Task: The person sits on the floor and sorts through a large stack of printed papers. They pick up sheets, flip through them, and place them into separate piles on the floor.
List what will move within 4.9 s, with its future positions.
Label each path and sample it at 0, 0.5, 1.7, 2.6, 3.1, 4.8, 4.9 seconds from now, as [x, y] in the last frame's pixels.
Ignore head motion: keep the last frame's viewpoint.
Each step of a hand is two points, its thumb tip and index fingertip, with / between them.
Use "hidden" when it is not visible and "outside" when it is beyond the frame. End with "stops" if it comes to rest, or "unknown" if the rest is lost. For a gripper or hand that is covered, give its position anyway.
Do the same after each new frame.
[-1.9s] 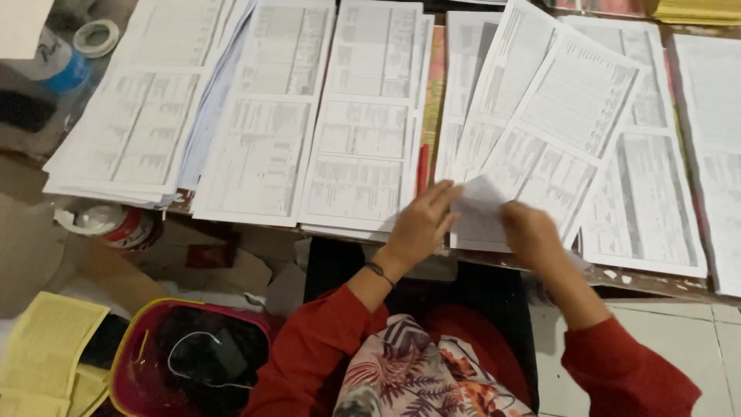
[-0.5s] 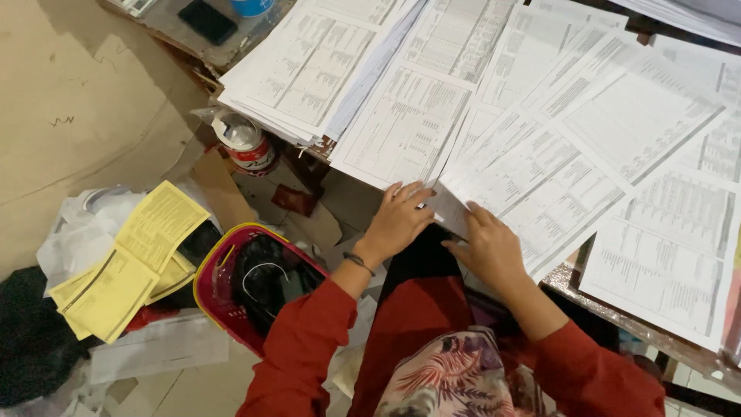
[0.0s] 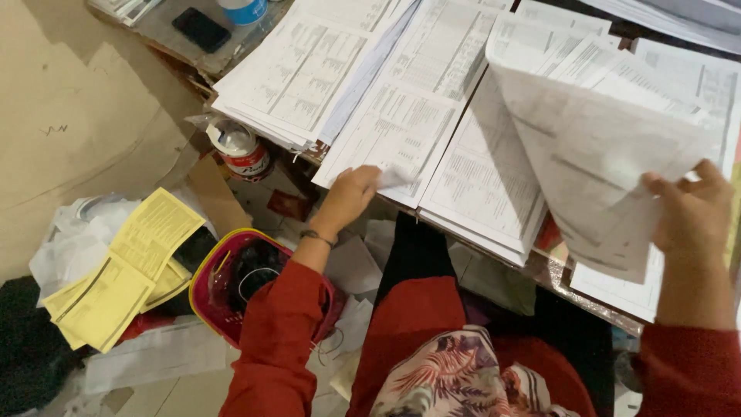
set of white printed sheets: [602, 145] [637, 104] [442, 163] [535, 160] [534, 154] [465, 107] [412, 61]
left hand: [370, 185]/[381, 179] [475, 252]/[483, 252] [339, 243]/[334, 220] [338, 113]/[297, 129] [390, 133]/[371, 142] [305, 159]/[306, 144] [283, 141]/[282, 129]
right hand: [647, 175]/[668, 163] [717, 130]/[708, 59] [613, 222]/[609, 216] outside [710, 251]/[730, 227] unknown

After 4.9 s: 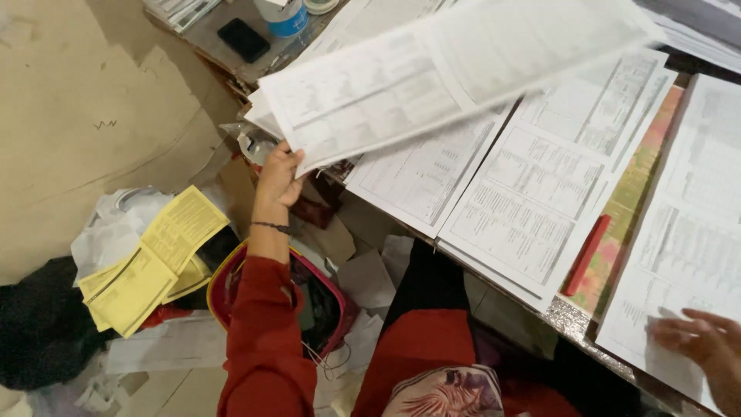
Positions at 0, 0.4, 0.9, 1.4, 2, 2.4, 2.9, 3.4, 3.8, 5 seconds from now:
set of white printed sheets: [446, 72] [366, 41] [372, 35] stops
set of white printed sheets: hidden hidden outside outside outside outside outside outside [611, 175] [589, 160]
left hand: [306, 148]/[307, 135] [296, 124]/[299, 108] [334, 155]/[334, 135] outside outside [639, 342]/[661, 308] [645, 311]/[648, 310] [467, 243]/[475, 226] [471, 235]/[474, 229] [467, 231]/[471, 204]
right hand: [690, 318]/[688, 310] [696, 335]/[691, 333] outside outside outside outside [664, 336]/[661, 323] outside [508, 245]/[510, 234] [546, 242]/[550, 235]

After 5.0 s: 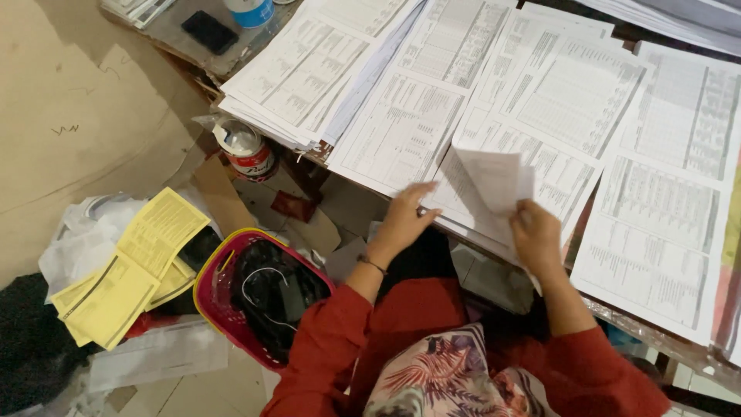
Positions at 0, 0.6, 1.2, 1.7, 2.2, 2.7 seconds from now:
set of white printed sheets: [542, 137] [643, 127] [585, 138] [528, 150] [494, 163] [446, 172]
left hand: [437, 215]/[439, 188] [385, 130]/[382, 142] [479, 206]/[489, 197] [404, 258]/[372, 235] [389, 235]/[412, 234] [328, 236]/[331, 213]
right hand: [511, 218]/[515, 211] [713, 170]/[717, 181] unknown

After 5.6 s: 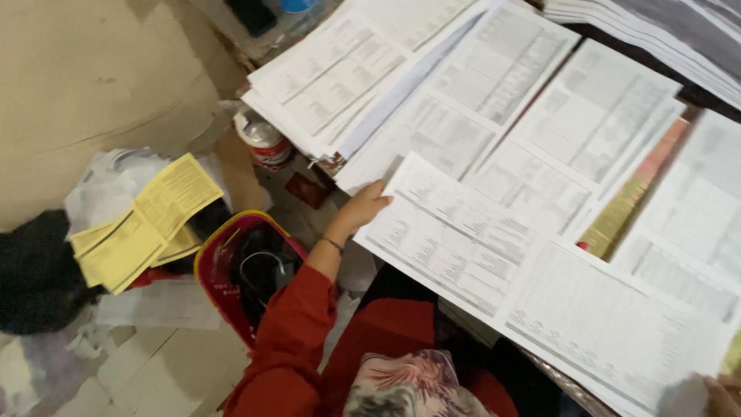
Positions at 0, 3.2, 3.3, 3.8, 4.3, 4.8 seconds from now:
set of white printed sheets: [527, 276] [520, 269] [517, 267] [501, 268] [500, 195] [375, 17]
left hand: [391, 199]/[393, 184] [391, 213]/[393, 200] [391, 213]/[394, 201] [387, 210]/[394, 200] [340, 199]/[349, 194] [306, 116]/[309, 105]
right hand: [691, 369]/[703, 378] [696, 369]/[699, 346] [697, 370]/[704, 350] [696, 380]/[705, 368] unknown

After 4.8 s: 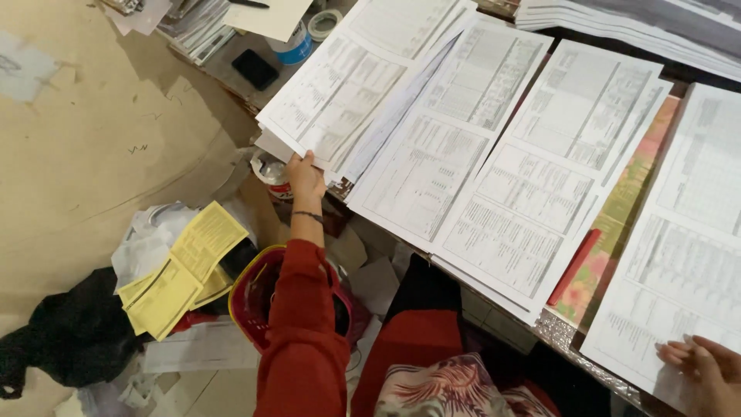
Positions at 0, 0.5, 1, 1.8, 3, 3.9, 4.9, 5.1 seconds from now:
left hand: [311, 153]/[312, 143] [313, 154]/[312, 146] [406, 92]/[417, 87] [459, 79]/[449, 60] outside outside [593, 353]/[604, 324] [597, 349]/[597, 333]
right hand: [692, 345]/[692, 343] [693, 341]/[687, 342] [691, 342]/[682, 341] [693, 332]/[680, 330] outside outside outside outside

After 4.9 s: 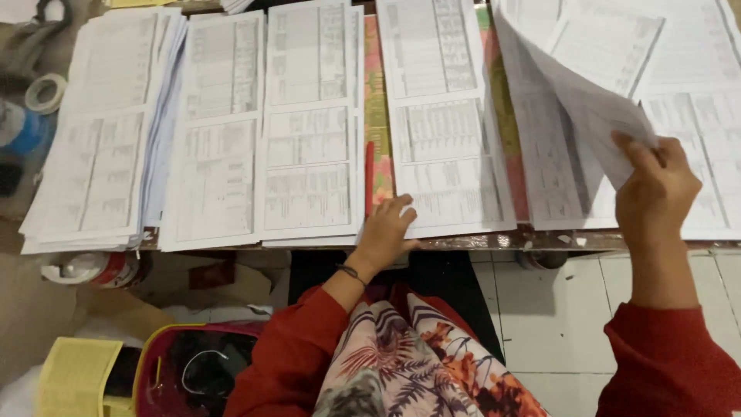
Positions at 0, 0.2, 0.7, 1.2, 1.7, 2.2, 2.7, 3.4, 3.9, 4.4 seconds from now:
set of white printed sheets: [591, 98] [530, 94] [439, 93] [339, 126] [351, 110] [376, 109] [319, 63] [281, 160] [286, 172] [261, 213]
left hand: [420, 243]/[412, 217] [420, 238]/[413, 227] [327, 232]/[308, 202] [286, 234]/[288, 230] [234, 252]/[225, 234] [227, 237]/[223, 215] [264, 244]/[275, 227] [234, 277]/[253, 266] [242, 277]/[247, 271] [119, 309]/[126, 287]
right hand: [644, 151]/[624, 129] [485, 178]/[485, 179] [485, 129]/[467, 107] [304, 236]/[301, 224] [393, 130]/[399, 133] [420, 127]/[430, 124] [342, 74]/[311, 49] [227, 269]/[207, 263] [340, 218]/[337, 206] [425, 130]/[426, 122]

